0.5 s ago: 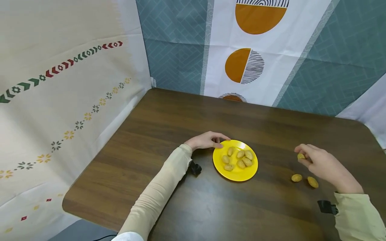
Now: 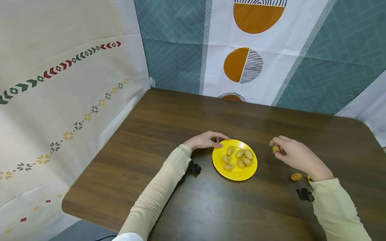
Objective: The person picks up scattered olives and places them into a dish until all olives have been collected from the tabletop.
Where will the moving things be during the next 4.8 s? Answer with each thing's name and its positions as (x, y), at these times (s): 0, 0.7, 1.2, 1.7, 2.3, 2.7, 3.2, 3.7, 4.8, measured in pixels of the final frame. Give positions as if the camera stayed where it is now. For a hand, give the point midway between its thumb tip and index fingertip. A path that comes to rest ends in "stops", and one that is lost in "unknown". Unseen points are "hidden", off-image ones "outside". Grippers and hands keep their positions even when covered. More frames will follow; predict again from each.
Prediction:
yellow-green olive: (276, 149) (247, 145) (237, 151) stops
yellow-green olive: (309, 178) (309, 178) (309, 178) (309, 178) (309, 178) (313, 183) (308, 165) (270, 149) (233, 160)
right hand: (271, 152) (243, 150) (248, 149) (268, 160) (310, 182) (310, 185) (305, 170) (269, 154) (283, 167)

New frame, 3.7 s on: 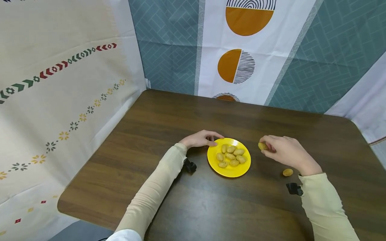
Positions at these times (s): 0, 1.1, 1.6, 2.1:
yellow-green olive: (262, 146) (227, 158) stops
yellow-green olive: (288, 172) (288, 172) (289, 172) (281, 154)
right hand: (261, 150) (275, 163) (284, 174) (279, 157)

